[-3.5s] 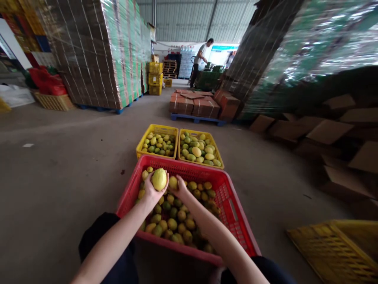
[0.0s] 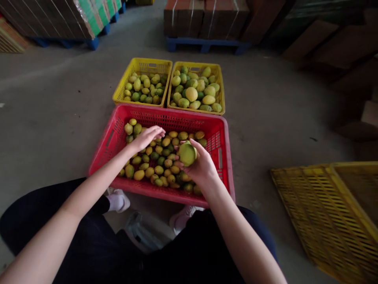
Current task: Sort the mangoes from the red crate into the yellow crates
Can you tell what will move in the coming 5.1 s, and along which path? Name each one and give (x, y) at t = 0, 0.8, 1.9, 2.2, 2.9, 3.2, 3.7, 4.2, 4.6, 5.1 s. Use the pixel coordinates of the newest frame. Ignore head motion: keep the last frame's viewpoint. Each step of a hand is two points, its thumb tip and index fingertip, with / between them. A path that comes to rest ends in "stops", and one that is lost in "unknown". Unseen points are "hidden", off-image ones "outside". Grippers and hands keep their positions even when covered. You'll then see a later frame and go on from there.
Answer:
slender green mango: (187, 154) (199, 144) (175, 144) (169, 146) (165, 158) (162, 167) (159, 159) (154, 157) (150, 150) (146, 156)
large yellow-green mango: hidden hidden (151, 144) (143, 152) (143, 162) (144, 155) (142, 149) (160, 157) (169, 156) (175, 156)
right hand: (189, 138)/(183, 141) (202, 133)/(199, 134) (179, 144)/(180, 139) (167, 155)/(173, 143) (165, 164)/(165, 152) (161, 155)/(163, 155) (156, 155)/(158, 145) (163, 150)/(160, 148) (170, 151)/(167, 145) (164, 161)/(177, 147)

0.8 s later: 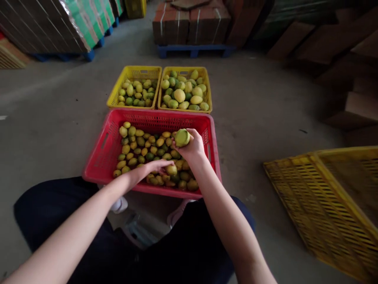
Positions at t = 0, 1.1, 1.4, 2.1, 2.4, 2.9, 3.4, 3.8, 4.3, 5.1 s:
slender green mango: (182, 138) (158, 138) (151, 140) (147, 150) (147, 160) (146, 154) (143, 153) (137, 146) (131, 150) (137, 150)
large yellow-green mango: hidden (136, 140) (128, 146) (129, 155) (131, 151) (131, 147) (147, 152) (153, 149) (156, 148) (154, 154)
right hand: (184, 128)/(182, 129) (160, 138)/(162, 134) (149, 147)/(156, 137) (148, 156)/(145, 143) (145, 148)/(149, 150) (142, 150)/(145, 142) (148, 145)/(147, 145) (151, 144)/(152, 141) (148, 153)/(156, 139) (151, 143)/(157, 145)

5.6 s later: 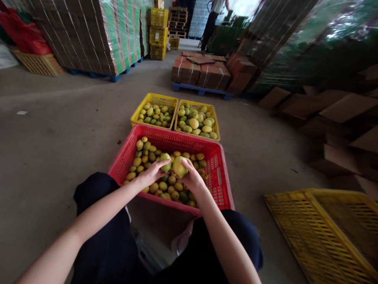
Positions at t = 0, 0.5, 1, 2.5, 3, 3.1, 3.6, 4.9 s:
slender green mango: (165, 163) (164, 164) (159, 159) (160, 153) (163, 157) (162, 157) (162, 163) (162, 157)
left hand: (170, 159)/(170, 160) (163, 151)/(169, 157) (158, 150)/(162, 154) (158, 144)/(159, 147) (161, 149)/(165, 149) (161, 148)/(165, 149) (165, 151)/(169, 159) (159, 152)/(166, 152)
right hand: (181, 159)/(182, 159) (182, 159)/(180, 162) (183, 159)/(178, 161) (189, 150)/(184, 153) (186, 152)/(184, 154) (189, 152)/(185, 153) (191, 157)/(184, 159) (184, 157)/(176, 157)

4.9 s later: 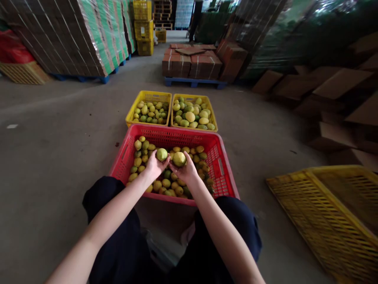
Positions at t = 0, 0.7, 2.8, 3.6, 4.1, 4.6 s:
slender green mango: (162, 155) (168, 147) hidden hidden hidden hidden
large yellow-green mango: (179, 159) (186, 148) (202, 163) (209, 160) hidden hidden
left hand: (157, 150)/(166, 149) (174, 154)/(168, 141) (146, 112)/(146, 114) (130, 150)/(125, 145) (129, 153)/(123, 148) (130, 151)/(125, 145)
right hand: (184, 152)/(176, 154) (180, 154)/(191, 143) (203, 154)/(203, 156) (207, 152)/(209, 154) unknown

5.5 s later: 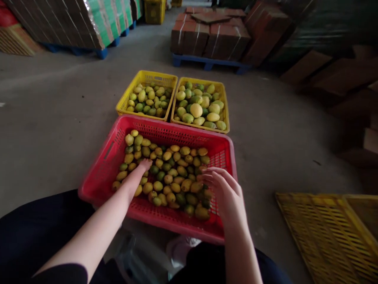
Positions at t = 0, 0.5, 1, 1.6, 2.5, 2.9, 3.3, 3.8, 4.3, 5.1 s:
bright yellow mango: hidden hidden (193, 187) (193, 180) (129, 279) (163, 252) (169, 179) (177, 186) (170, 191) (169, 190)
bumpy light green mango: (129, 140) (129, 140) (129, 140) (130, 141) (88, 210) (114, 208) (146, 174) (148, 185) (150, 186) (150, 182)
right hand: (213, 172)/(208, 170) (208, 173)/(206, 169) (191, 180)/(190, 172) (200, 177)/(196, 165) outside/(138, 245) (146, 283)/(164, 224) (159, 192)/(175, 174) (171, 195)/(183, 178) (167, 201)/(173, 188) (170, 187)/(172, 187)

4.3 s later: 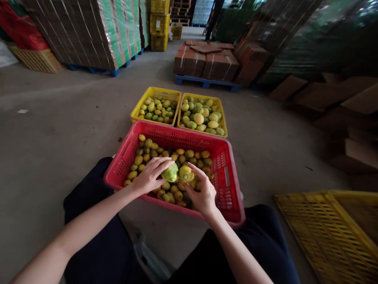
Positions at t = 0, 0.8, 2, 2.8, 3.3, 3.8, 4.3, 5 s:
bright yellow mango: (186, 174) (184, 174) (163, 168) (169, 170) (168, 172) (161, 166) stops
bumpy light green mango: (169, 171) (168, 170) (172, 180) (187, 173) (181, 178) (186, 174) (182, 176) (182, 176)
left hand: (166, 177)/(173, 164) (167, 162)/(174, 166) (166, 164)/(166, 165) (173, 177)/(171, 163) (166, 165)/(169, 166) (159, 157)/(164, 157) (158, 157)/(165, 160) (160, 157)/(164, 160)
right hand: (183, 182)/(189, 170) (187, 170)/(186, 173) (163, 183)/(169, 172) (176, 176)/(183, 163) (183, 168)/(179, 171) (189, 164)/(182, 166) (187, 164)/(180, 167) (183, 166)/(179, 167)

